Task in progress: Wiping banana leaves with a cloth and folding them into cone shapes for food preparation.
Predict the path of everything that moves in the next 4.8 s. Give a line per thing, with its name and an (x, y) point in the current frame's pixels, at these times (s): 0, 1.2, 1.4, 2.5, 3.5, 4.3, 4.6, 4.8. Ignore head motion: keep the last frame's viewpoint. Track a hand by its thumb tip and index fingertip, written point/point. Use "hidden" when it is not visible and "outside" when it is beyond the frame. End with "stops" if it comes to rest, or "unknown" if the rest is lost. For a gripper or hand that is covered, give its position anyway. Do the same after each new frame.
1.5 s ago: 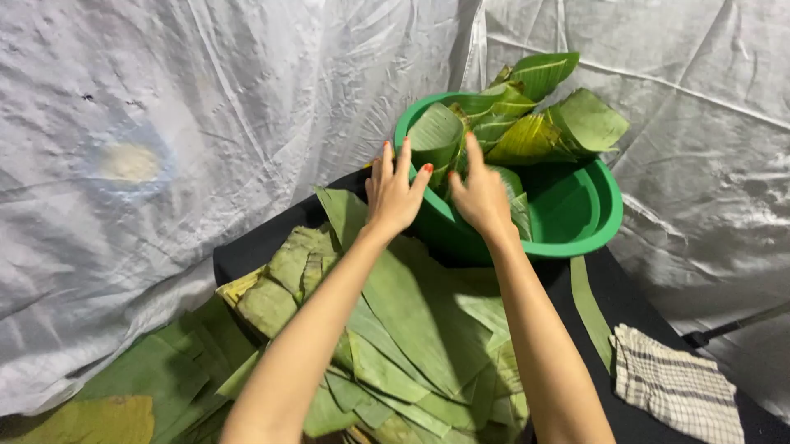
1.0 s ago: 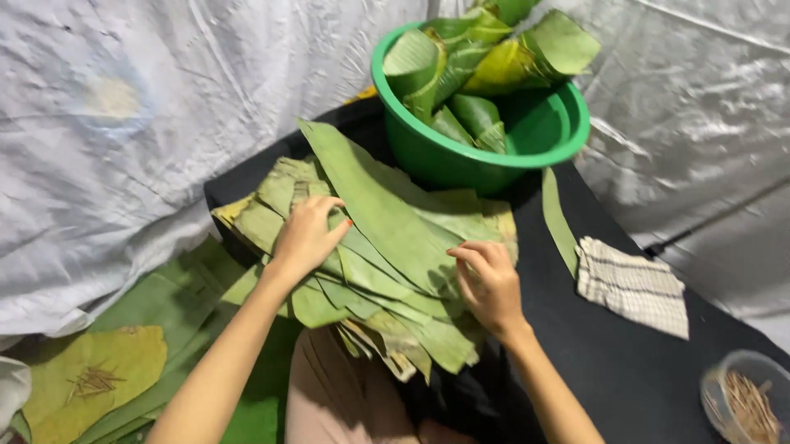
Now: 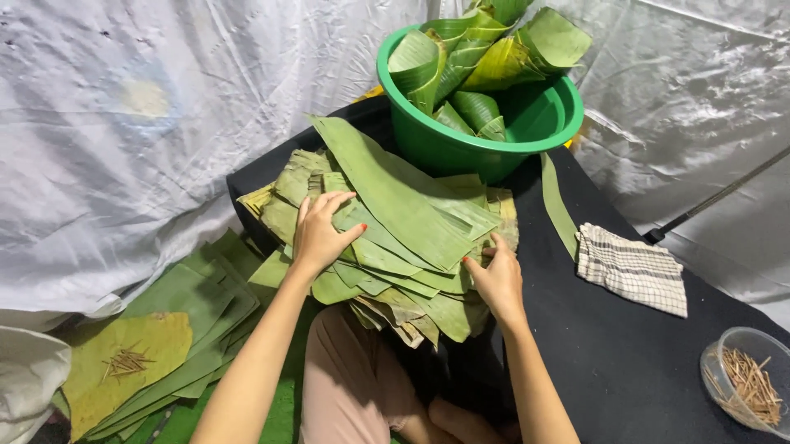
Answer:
long rectangular banana leaf: hidden hidden hidden hidden (490, 297) (509, 286) (502, 293) (500, 295)
bunch of cut banana leaves: (395, 207) (406, 202) (417, 205) (402, 202) stops
left hand: (367, 228)/(355, 195) (373, 228)/(370, 208) (373, 225)/(370, 212) (425, 285)/(422, 220) (427, 295)/(431, 241) (428, 292)/(432, 242) (421, 290)/(431, 248) (415, 271)/(436, 251)
right hand: (466, 261)/(493, 236) (474, 246)/(496, 231) (488, 243)/(491, 228) (478, 249)/(478, 234) (507, 284)/(502, 294) (529, 290)/(518, 286) (512, 286)/(513, 291) (503, 282)/(513, 284)

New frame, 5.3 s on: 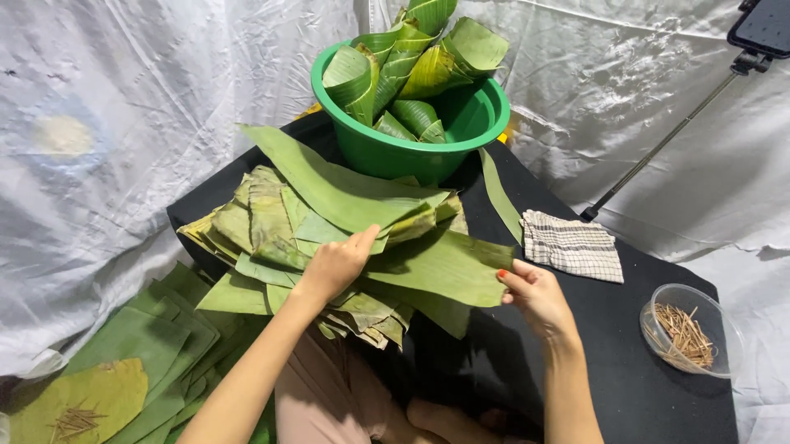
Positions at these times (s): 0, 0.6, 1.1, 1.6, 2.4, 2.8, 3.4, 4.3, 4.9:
long rectangular banana leaf: (438, 268) (550, 303) (578, 342) (578, 342) (578, 342) (578, 342) (578, 342) (578, 342) (530, 307)
squarish blue-green banana leaf piece: hidden (482, 278) (482, 278) (480, 283) (494, 227) (374, 218) (436, 237) stops
pale tapered banana leaf piece: hidden (404, 259) (403, 292) (396, 377) (396, 377) (396, 377) (369, 385) (364, 227) (363, 236)
bunch of cut banana leaves: (343, 207) (330, 199) (345, 204) (303, 206) stops
left hand: (355, 242)/(379, 224) (333, 234)/(347, 204) (347, 259)/(359, 234) (354, 275)/(377, 257) (466, 231)/(456, 223) (335, 215)/(312, 188) (312, 330)/(309, 327) (316, 232)/(298, 203) (477, 330)/(472, 321)
right hand: (500, 275)/(496, 262) (618, 304)/(622, 291) (613, 325)/(637, 310) (497, 303)/(526, 286) (543, 265)/(547, 246) (449, 306)/(448, 339) (418, 336)/(422, 358) (406, 240)/(416, 232) (569, 301)/(583, 287)

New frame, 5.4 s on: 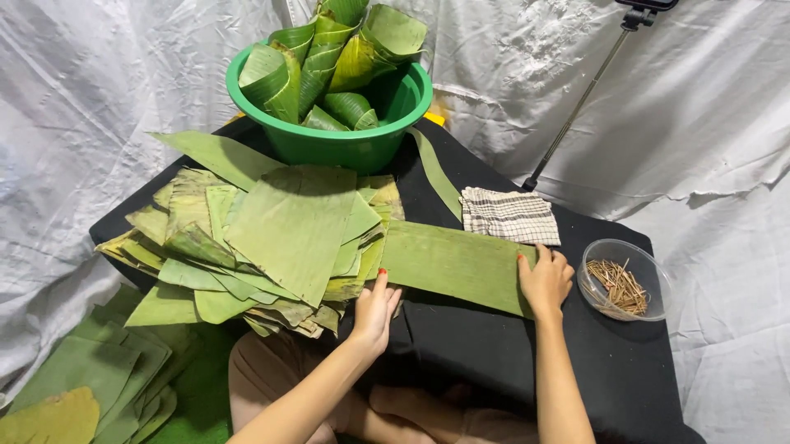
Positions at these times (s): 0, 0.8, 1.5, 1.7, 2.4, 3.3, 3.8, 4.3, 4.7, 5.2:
long rectangular banana leaf: (457, 265) (459, 231) (410, 190) (465, 230) (478, 274) (460, 264) stops
white checkered cloth: (509, 216) (509, 216) (509, 216) (509, 216) (509, 216) (509, 216) (573, 205) (454, 280) (552, 331) (547, 322)
left hand: (383, 269)/(374, 282) (451, 245)/(465, 263) (361, 209)/(365, 192) (392, 239)/(391, 218) (413, 247)/(396, 226) (409, 236)/(417, 231) (415, 246)/(415, 242) (408, 254)/(415, 249) stops
right hand: (519, 259)/(537, 248) (517, 275)/(540, 273) (480, 250)/(446, 264) (543, 293)/(551, 266) (529, 301)/(532, 281) (506, 251)/(495, 220) (574, 229)/(589, 201) (421, 277)/(427, 258) (519, 309)/(539, 294) (510, 303)/(526, 287)

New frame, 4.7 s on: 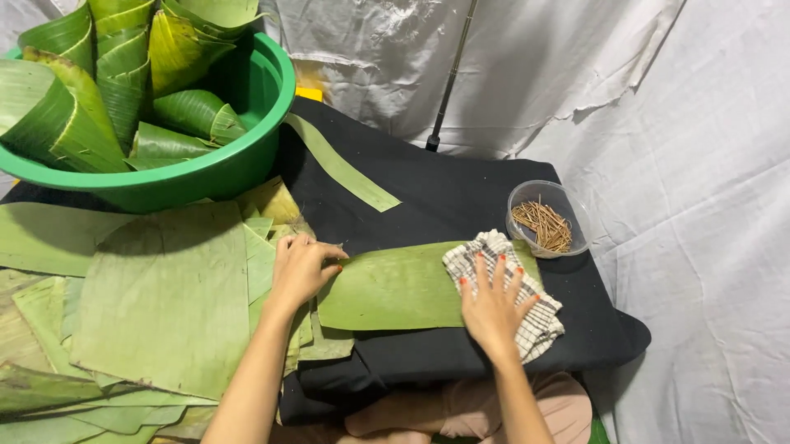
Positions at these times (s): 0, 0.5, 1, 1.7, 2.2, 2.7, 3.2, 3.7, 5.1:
long rectangular banana leaf: (422, 287) (422, 287) (422, 287) (422, 287) (422, 287) (422, 287) (422, 311) (447, 322) (408, 306)
white checkered cloth: (502, 294) (495, 286) (442, 285) (473, 287) (448, 175) (436, 198) stops
left hand: (336, 270)/(342, 261) (332, 268)/(339, 260) (332, 269)/(337, 260) (329, 266)/(332, 256) (334, 265)/(335, 259) (334, 261)/(333, 257) (340, 243)/(347, 230) (340, 303)/(339, 292) (341, 252)/(338, 254)
right hand: (465, 284)/(480, 260) (455, 282)/(466, 258) (406, 289)/(410, 260) (431, 289)/(442, 259) (453, 188)/(451, 166) (451, 274)/(442, 245) (485, 260)/(481, 246) (483, 313)/(473, 298) (430, 208)/(420, 193)

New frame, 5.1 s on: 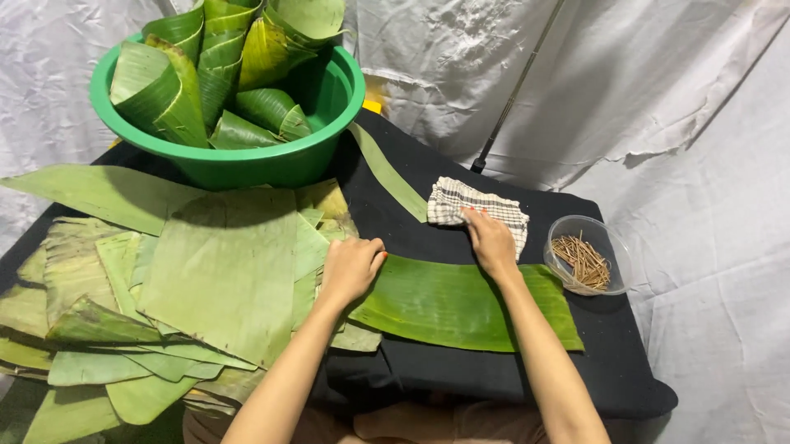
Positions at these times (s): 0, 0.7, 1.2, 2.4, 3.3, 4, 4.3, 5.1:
white checkered cloth: (478, 212) (431, 300) (488, 294) (467, 289) (479, 208) (481, 226) stops
left hand: (383, 254)/(380, 256) (382, 255)/(380, 259) (383, 255)/(379, 261) (382, 259)/(382, 263) (387, 261)/(385, 262) (390, 261)/(386, 261) (391, 266)/(389, 260) (391, 269)/(390, 263)
right hand: (471, 227)/(464, 211) (395, 327)/(402, 278) (457, 293)/(472, 265) (440, 288)/(446, 262) (488, 219)/(489, 205) (485, 286)/(480, 270) stops

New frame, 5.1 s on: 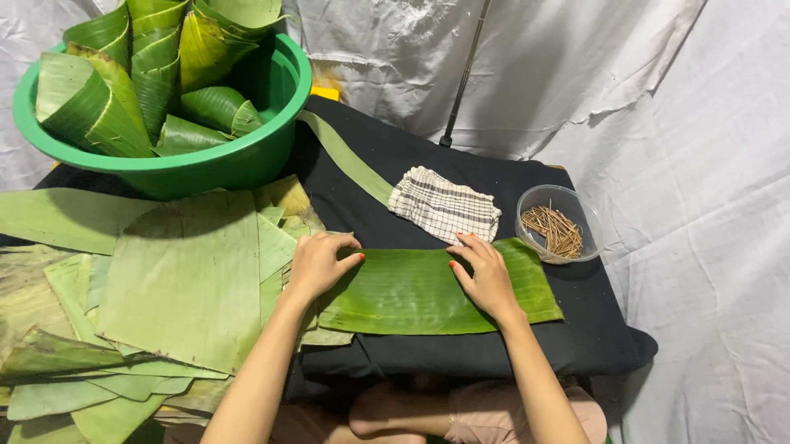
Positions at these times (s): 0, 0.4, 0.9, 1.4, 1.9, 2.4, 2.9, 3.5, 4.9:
long rectangular banana leaf: (432, 291) (432, 291) (442, 277) (444, 261) (437, 218) (402, 235) (393, 225) (417, 236) (365, 232)
left hand: (359, 259)/(357, 253) (361, 253)/(359, 247) (343, 227)/(359, 233) (369, 243)/(380, 224) (392, 276)/(378, 211) (336, 223)/(335, 211) (308, 215)/(305, 188) (368, 268)/(368, 259) (341, 212)/(343, 212)
right hand: (451, 264)/(447, 251) (449, 258)/(446, 245) (361, 321)/(356, 250) (356, 274)/(366, 207) (473, 206)/(462, 194) (490, 197)/(492, 186) (476, 205)/(484, 195) (476, 209)/(492, 194) (381, 275)/(378, 205)

